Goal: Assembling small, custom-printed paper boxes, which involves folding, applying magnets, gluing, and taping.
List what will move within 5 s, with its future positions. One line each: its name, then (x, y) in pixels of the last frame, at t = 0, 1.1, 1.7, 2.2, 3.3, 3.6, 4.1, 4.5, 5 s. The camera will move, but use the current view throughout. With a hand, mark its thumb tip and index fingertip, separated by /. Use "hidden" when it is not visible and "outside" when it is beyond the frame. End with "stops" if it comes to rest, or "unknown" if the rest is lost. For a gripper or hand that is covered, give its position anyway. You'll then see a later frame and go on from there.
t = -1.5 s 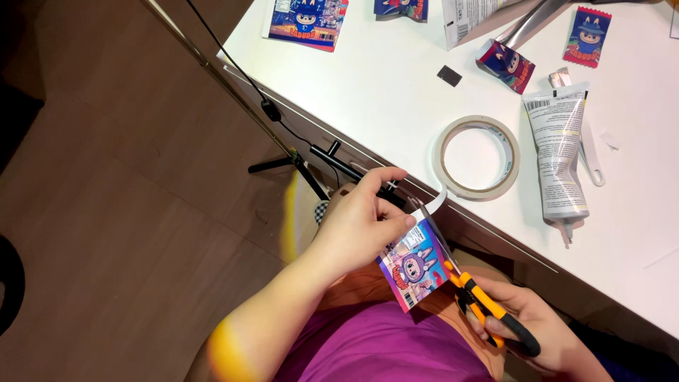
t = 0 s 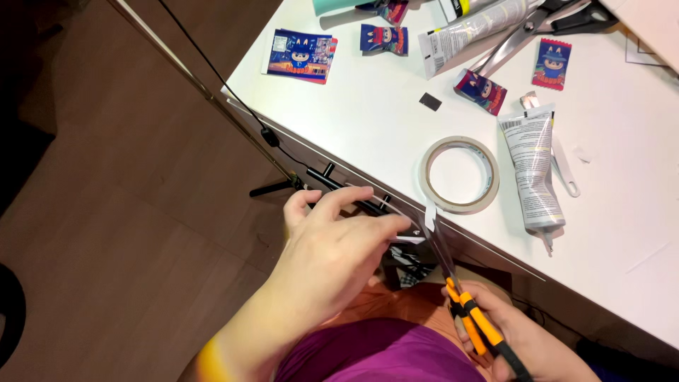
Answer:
orange and black scissors: (454, 286) (531, 230) (568, 231) (529, 252) (479, 275) (477, 265) (477, 258) (472, 271) (470, 271)
printed paper template with magnet on white back: (405, 242) (465, 309) (461, 262) (429, 251) (442, 258) (445, 241) (446, 226) (409, 199) (415, 214)
left hand: (380, 234)/(402, 228) (433, 317)/(427, 327) (396, 245)/(417, 246) (416, 229)/(373, 179) (444, 237)/(400, 166) (445, 226)/(404, 162) (424, 207)/(411, 199) (408, 178)/(394, 153) (431, 185)/(433, 168)
right hand: (505, 375)/(448, 285) (498, 311)/(462, 236) (494, 281)/(528, 225) (466, 304)/(493, 245) (444, 309)/(453, 275) (443, 295)/(450, 254) (443, 285)/(450, 244) (470, 336)/(446, 263) (471, 340)/(444, 257)

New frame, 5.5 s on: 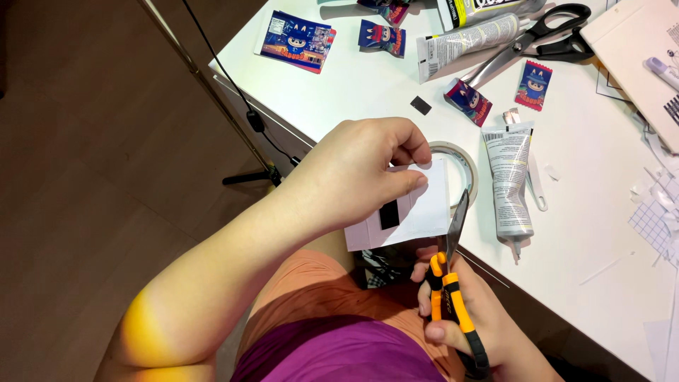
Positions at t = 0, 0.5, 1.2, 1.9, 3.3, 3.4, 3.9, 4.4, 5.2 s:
orange and black scissors: (445, 270) (445, 268) (447, 272) (450, 275) stops
printed paper template with magnet on white back: (401, 209) (403, 211) (404, 213) (405, 213) (407, 215) (407, 214) (408, 217) (411, 218) (409, 222)
left hand: (420, 182)/(423, 167) (424, 182)/(427, 168) (424, 181)/(427, 168) (424, 181)/(429, 166) (425, 182)/(430, 167) (426, 182)/(431, 167) (427, 184)/(432, 169) stops
right hand: (427, 327)/(420, 257) (420, 310)/(423, 267) (423, 322)/(420, 266) (428, 325)/(422, 266) (427, 329)/(424, 273) (428, 332)/(423, 273) (427, 331)/(424, 275) (425, 323)/(426, 280) (423, 314)/(427, 281)

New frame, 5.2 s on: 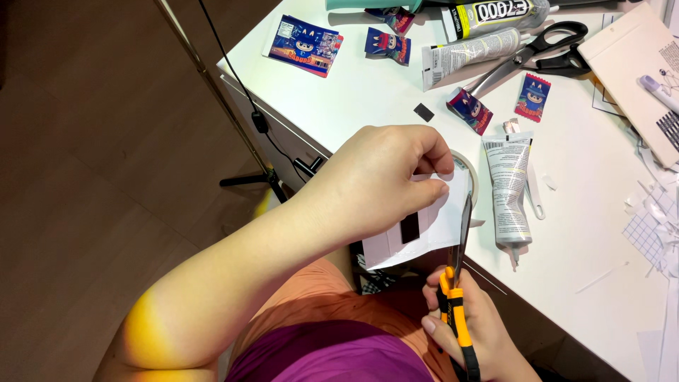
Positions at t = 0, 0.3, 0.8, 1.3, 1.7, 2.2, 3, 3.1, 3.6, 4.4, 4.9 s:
orange and black scissors: (454, 283) (454, 284) (458, 285) (462, 287) (463, 287) (463, 286) (479, 259) (486, 258) (502, 249) (485, 253) (452, 199)
printed paper template with magnet on white back: (418, 224) (419, 224) (423, 227) (426, 245) (428, 248) (429, 249) (364, 145) (364, 143) stops
small white tape offcut: hidden hidden hidden hidden hidden hidden (432, 207) (433, 204) (441, 212) (434, 204) (399, 169)
left hand: (437, 189)/(443, 176) (438, 189)/(444, 176) (445, 194)/(449, 182) (451, 214)/(456, 202) (453, 220)/(460, 206) (454, 221)/(461, 206) (366, 120)/(371, 104) (365, 117)/(374, 108) (452, 226)/(443, 201) (427, 199)/(421, 207) (387, 173)/(387, 180)
right hand: (423, 318)/(428, 286) (423, 316)/(429, 289) (428, 333)/(430, 285) (432, 323)/(434, 273) (431, 316)/(437, 266) (429, 312)/(433, 266) (462, 300)/(486, 244) (478, 287)/(508, 238) (532, 278)/(536, 222) (511, 298)/(519, 232) (454, 245)/(457, 183)

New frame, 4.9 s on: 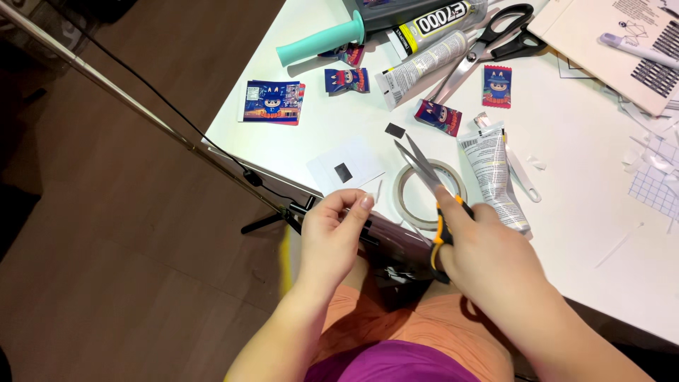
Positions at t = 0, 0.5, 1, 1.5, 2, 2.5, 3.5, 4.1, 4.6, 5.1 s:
orange and black scissors: (443, 202) (427, 193) (430, 188) stops
small white tape offcut: (378, 192) (412, 203) (495, 235) hidden hidden hidden hidden hidden hidden hidden
left hand: (367, 199)/(370, 204) (406, 199)/(402, 194) (490, 238)/(479, 216) (415, 231)/(418, 224) (392, 240)/(397, 233) (378, 248)/(382, 240) (382, 266)/(388, 259) (382, 265)/(385, 258) (390, 260)/(391, 252) (430, 238)/(429, 212)
right hand: (451, 249)/(441, 187) (435, 213)/(432, 189) (503, 236)/(502, 229) (541, 163)/(538, 163) (597, 159)/(597, 152) (655, 180)/(638, 183) (668, 210)/(634, 198) (642, 222)/(629, 213) outside (489, 184)/(495, 138)

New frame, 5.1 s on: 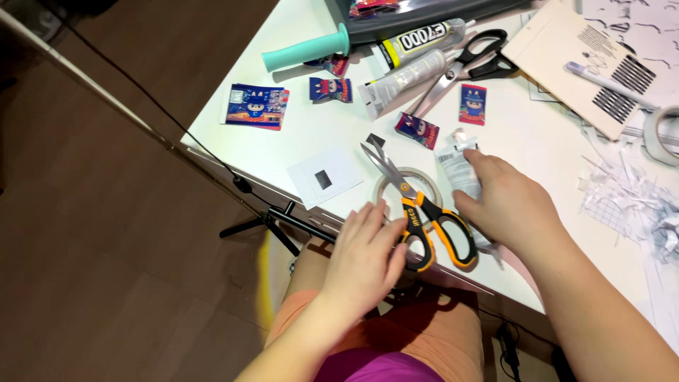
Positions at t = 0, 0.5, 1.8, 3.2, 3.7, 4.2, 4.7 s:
orange and black scissors: (410, 195) (456, 187) stops
roll of double-sided tape: (407, 201) (451, 191) stops
crumpled silver glue tube: (465, 187) (527, 151) (531, 156) stops
metal tweezers: (462, 137) (511, 130) (525, 127) stops
flat blue and red packet with serrated ends: (473, 104) (470, 101) (458, 98) stops
left hand: (403, 246)/(403, 221) (471, 244)/(455, 219) (465, 325)/(458, 241) (385, 276)/(435, 233) (383, 274)/(449, 259) (414, 306)/(451, 250) (367, 247)/(425, 239)
right hand: (461, 196)/(468, 152) (517, 167)/(525, 134) (542, 273)/(479, 184) (427, 249)/(432, 233) (459, 224)/(434, 254) (455, 234)/(429, 264) (429, 256)/(419, 232)

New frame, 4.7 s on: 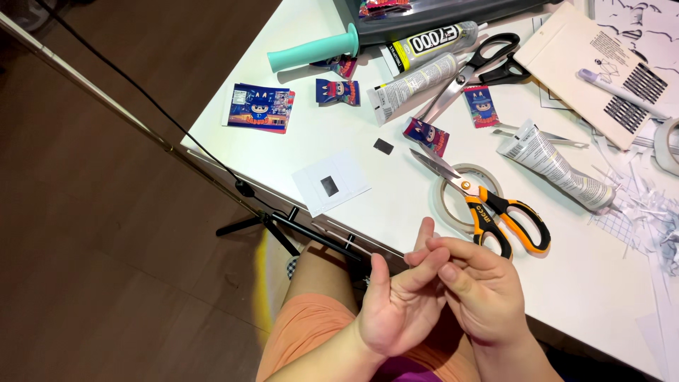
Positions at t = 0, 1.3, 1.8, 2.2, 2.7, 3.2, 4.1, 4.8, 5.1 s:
open-ended blue and red paper packet: (426, 136) (440, 123) (458, 247) (444, 273) (412, 259) (416, 270) (405, 282) (433, 283) (436, 288)
left hand: (379, 258)/(442, 252) (406, 256)/(407, 235) (410, 257)/(398, 232) (449, 295)/(425, 260) (413, 283)/(403, 229) (418, 302)/(419, 250) (394, 304)/(403, 237) (414, 293)/(430, 262) (417, 297)/(439, 258)
right hand: (444, 269)/(433, 244) (446, 136)/(452, 116) (448, 267)/(479, 239) (443, 285)/(465, 275) (436, 302)/(455, 256) (420, 311)/(453, 257) (462, 333)/(476, 264) (442, 295)/(460, 226) (440, 312)/(468, 234)

